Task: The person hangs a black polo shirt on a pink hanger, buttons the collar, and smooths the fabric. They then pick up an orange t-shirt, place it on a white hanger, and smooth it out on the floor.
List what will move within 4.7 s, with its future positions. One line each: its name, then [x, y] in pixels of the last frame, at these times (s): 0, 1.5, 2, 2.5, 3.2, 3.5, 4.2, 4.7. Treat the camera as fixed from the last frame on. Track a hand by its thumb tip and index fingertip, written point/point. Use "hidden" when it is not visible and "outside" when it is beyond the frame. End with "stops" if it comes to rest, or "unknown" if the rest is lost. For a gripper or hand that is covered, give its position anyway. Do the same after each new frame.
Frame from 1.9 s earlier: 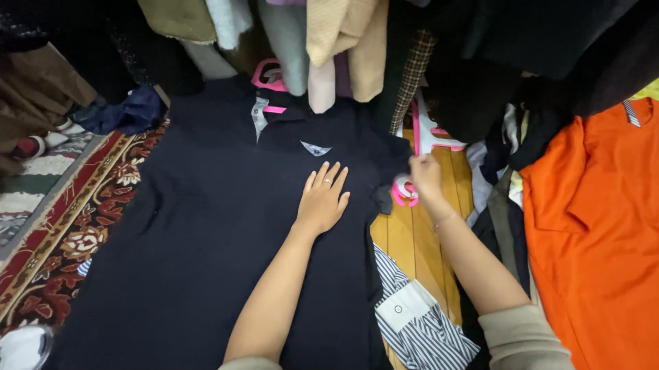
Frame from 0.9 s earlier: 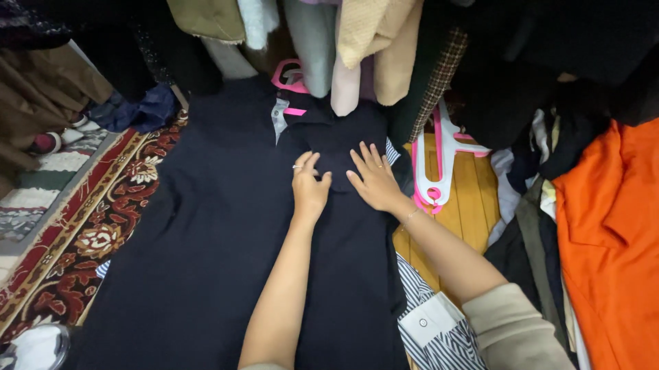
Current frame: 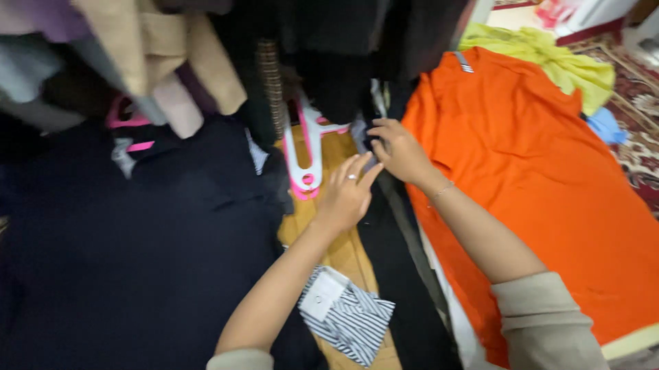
orange t-shirt: [535, 195] [541, 153] [538, 149] [530, 169] [531, 198] [538, 208] [529, 219] [426, 225]
left hand: [368, 187]/[382, 165] [451, 95]/[430, 78] [448, 88]/[442, 89] [465, 111]/[460, 109] [471, 164]/[458, 145] [465, 177]/[465, 160] [403, 179]/[396, 175] [280, 186]/[277, 180]
right hand: [373, 142]/[368, 132] [476, 117]/[482, 95] [475, 118]/[482, 97] [519, 118]/[528, 89] [514, 145]/[522, 110] [514, 132]/[518, 127] [462, 158]/[466, 141] [363, 181]/[363, 161]

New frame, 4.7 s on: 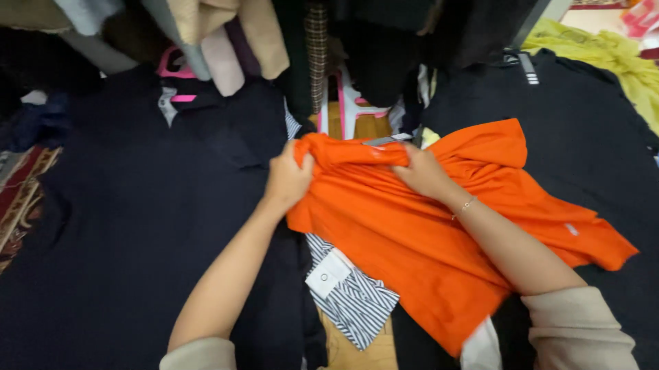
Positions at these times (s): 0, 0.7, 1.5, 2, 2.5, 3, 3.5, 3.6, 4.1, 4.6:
orange t-shirt: [448, 216] [384, 203] [371, 194] [363, 189] [363, 189] [367, 178] stops
left hand: [307, 155]/[304, 149] [207, 150]/[211, 147] [197, 184]/[194, 154] [168, 156]/[155, 138] [232, 181]/[226, 200] [188, 153]/[180, 155] [211, 172]/[206, 149] [218, 174]/[212, 152] [197, 142]/[192, 136] [177, 151]/[183, 141]
right hand: [391, 165]/[394, 145] [396, 175]/[401, 151] [455, 152]/[470, 130] [464, 130]/[478, 99] [413, 179]/[441, 175] [467, 119]/[468, 125] [493, 107]/[508, 90] [488, 117]/[483, 103] [507, 98]/[506, 96] [504, 102]/[504, 104]

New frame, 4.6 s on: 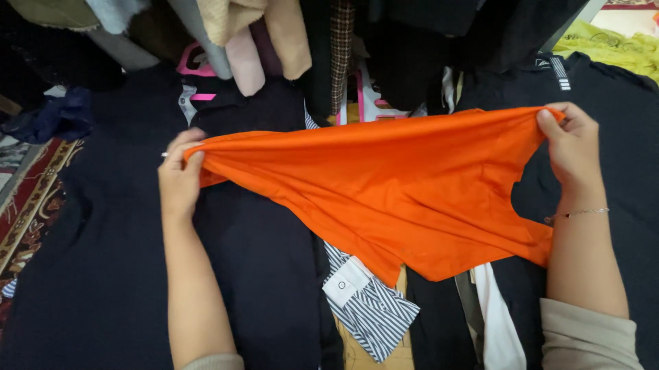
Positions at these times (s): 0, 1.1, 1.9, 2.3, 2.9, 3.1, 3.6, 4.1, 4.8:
orange t-shirt: [391, 185] [373, 219] [371, 219] [370, 221] stops
left hand: [199, 152]/[205, 143] [244, 162]/[243, 154] [296, 178]/[295, 158] [338, 170]/[340, 163] [335, 180]/[332, 179] [334, 180]/[332, 179] [334, 180]/[332, 180] [335, 183]/[334, 175] [344, 192]/[339, 190]
right hand: [542, 111]/[542, 113] [499, 168]/[500, 151] [487, 153]/[500, 136] [391, 170]/[399, 170] [373, 168]/[360, 158] [369, 169]/[362, 162] [367, 164]/[365, 158] [371, 171]/[364, 152] [376, 172]/[351, 151]

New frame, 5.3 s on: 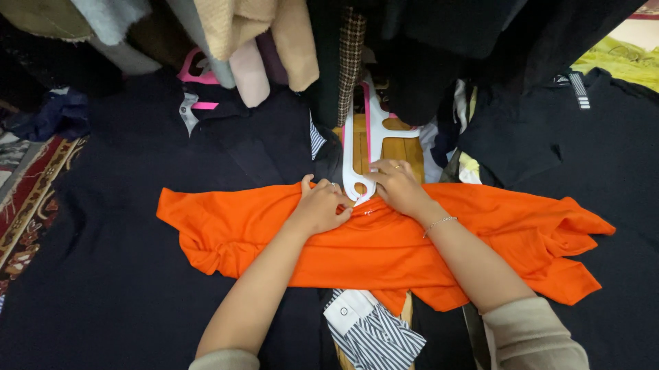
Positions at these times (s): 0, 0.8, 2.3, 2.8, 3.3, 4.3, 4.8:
white plastic hanger: [376, 132] [379, 152] [477, 147] [467, 148] [455, 158] [451, 155] [421, 160]
left hand: [352, 211]/[346, 211] [344, 204]/[342, 205] [338, 193]/[342, 196] [322, 195]/[330, 191] [319, 196]/[333, 181] [328, 192]/[336, 166] [331, 194]/[343, 160]
right hand: [380, 187]/[368, 178] [387, 214]/[376, 203] [608, 145]/[655, 150] [500, 180]/[514, 139] [494, 189]/[493, 145] [479, 194]/[489, 146] [451, 201]/[458, 150]

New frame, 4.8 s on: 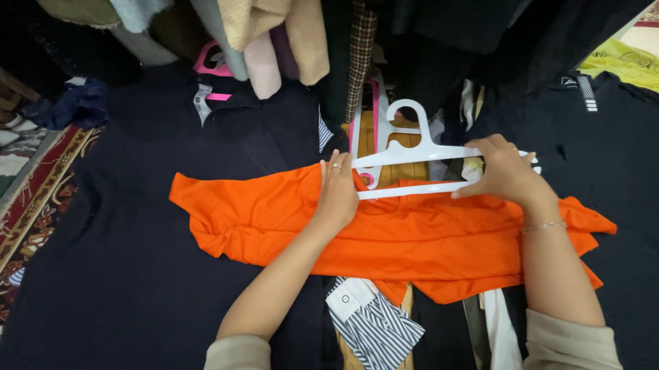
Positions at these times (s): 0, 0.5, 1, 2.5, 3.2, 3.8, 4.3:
white plastic hanger: [427, 158] [389, 169] [367, 176] [349, 182] [345, 180] [343, 177] [338, 168]
left hand: [338, 188]/[351, 155] [349, 183]/[351, 156] [353, 183]/[355, 155] [319, 179]/[302, 186] [311, 178]/[295, 186] [306, 173]/[291, 184] [301, 169]/[289, 179]
right hand: [456, 198]/[464, 149] [416, 212]/[428, 159] [385, 217]/[401, 167] [379, 203]/[388, 164] [425, 171]/[425, 163] [430, 179]/[411, 170] [435, 191]/[425, 184]

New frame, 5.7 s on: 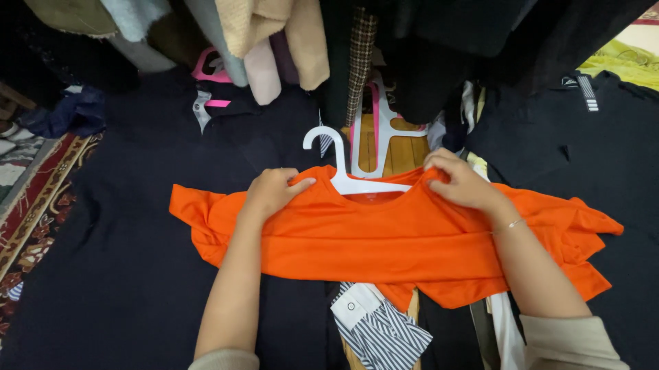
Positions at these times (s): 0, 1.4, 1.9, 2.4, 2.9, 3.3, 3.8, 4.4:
orange t-shirt: [381, 238] [381, 232] [382, 232] [369, 230] [316, 205] [250, 184] [244, 167] [244, 160]
white plastic hanger: [347, 187] [375, 162] [374, 162] [352, 159] [261, 131] [190, 108] [200, 90] [198, 81]
left hand: [311, 182]/[296, 193] [324, 209]/[320, 154] [325, 211]/[320, 155] [241, 168]/[237, 137] [165, 199]/[171, 193] [89, 177]/[107, 169] [75, 181]/[63, 173] [85, 184]/[79, 175]
right hand: [429, 185]/[424, 176] [438, 188]/[449, 157] [428, 209]/[431, 156] [413, 201]/[409, 154] [324, 169]/[315, 127] [259, 136]/[252, 102] [246, 122]/[250, 95] [248, 105]/[252, 81]

